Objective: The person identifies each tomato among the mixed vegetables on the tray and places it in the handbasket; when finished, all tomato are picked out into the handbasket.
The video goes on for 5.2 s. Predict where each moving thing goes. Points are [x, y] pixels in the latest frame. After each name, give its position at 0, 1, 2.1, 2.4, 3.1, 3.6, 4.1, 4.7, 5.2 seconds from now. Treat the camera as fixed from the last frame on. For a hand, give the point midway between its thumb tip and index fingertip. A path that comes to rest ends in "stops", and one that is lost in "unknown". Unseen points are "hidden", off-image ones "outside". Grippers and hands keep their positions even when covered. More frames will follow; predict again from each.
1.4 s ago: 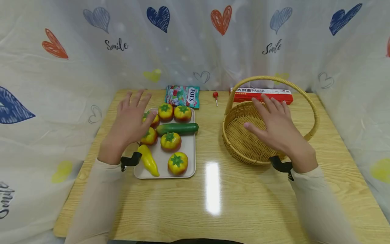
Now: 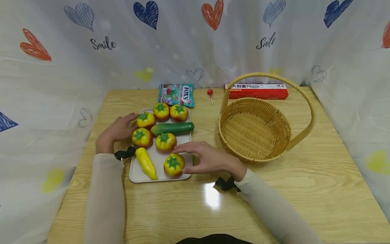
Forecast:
yellow-red tomato: [174, 165] [177, 162] [232, 130] [235, 136] [234, 133] stops
yellow-red tomato: [166, 142] [166, 142] [166, 142] [166, 142] [166, 142] [164, 141] [162, 149] [195, 146] [256, 141]
right hand: [177, 163] [176, 161] [231, 128] [231, 123] [178, 131] [165, 138] [160, 149] [195, 146] [256, 141]

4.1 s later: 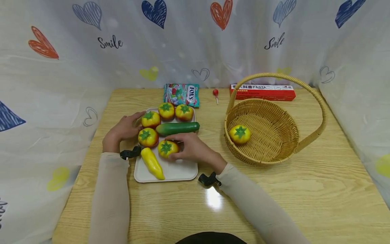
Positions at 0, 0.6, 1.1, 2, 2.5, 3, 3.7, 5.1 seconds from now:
yellow-red tomato: [168, 149] [202, 147] [265, 143] [240, 138] [235, 127] stops
yellow-red tomato: [184, 113] [184, 113] [184, 113] [184, 113] [184, 113] [184, 113] [184, 112] [257, 141]
right hand: [165, 149] [201, 147] [263, 143] [239, 140] [238, 131] [194, 113] [183, 106] [259, 140]

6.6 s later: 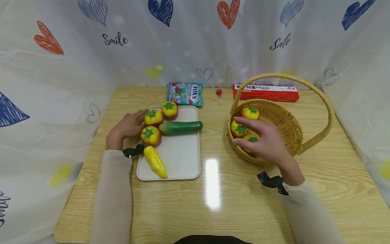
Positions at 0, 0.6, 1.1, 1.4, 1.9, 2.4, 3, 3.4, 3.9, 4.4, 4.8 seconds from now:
yellow-red tomato: [169, 110] [169, 110] [169, 109] [170, 109] [183, 118] [259, 128] [266, 130] [273, 123] stops
green cucumber: [181, 127] [181, 127] [181, 127] [181, 127] [181, 127] [181, 127] [181, 127] [181, 127] [181, 127] [180, 134] [180, 138]
right hand: [233, 132] [174, 113] [167, 106] [167, 106] [182, 116] [257, 127] [261, 124] [216, 126] [158, 135] [146, 137] [144, 134]

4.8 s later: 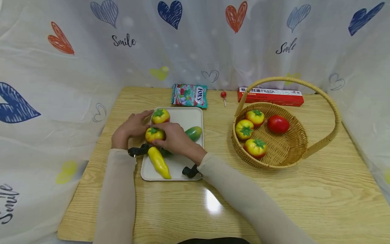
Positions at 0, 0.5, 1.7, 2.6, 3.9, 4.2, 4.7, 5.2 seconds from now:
yellow-red tomato: [155, 135] [183, 142] [270, 153] stops
yellow-red tomato: [161, 117] [161, 117] [161, 117] [161, 117] [161, 117] [160, 118] [163, 119] [204, 130]
green cucumber: [185, 139] [182, 148] stops
right hand: [150, 134] [182, 141] [268, 153] [250, 139] [153, 111] [156, 113] [161, 116] [202, 127]

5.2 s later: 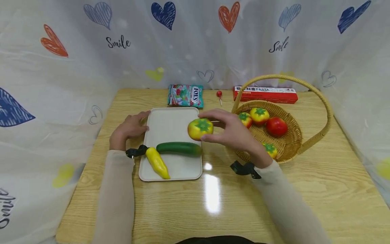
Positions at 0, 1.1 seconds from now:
yellow-red tomato: [200, 129] [262, 132]
right hand: [199, 126] [262, 128]

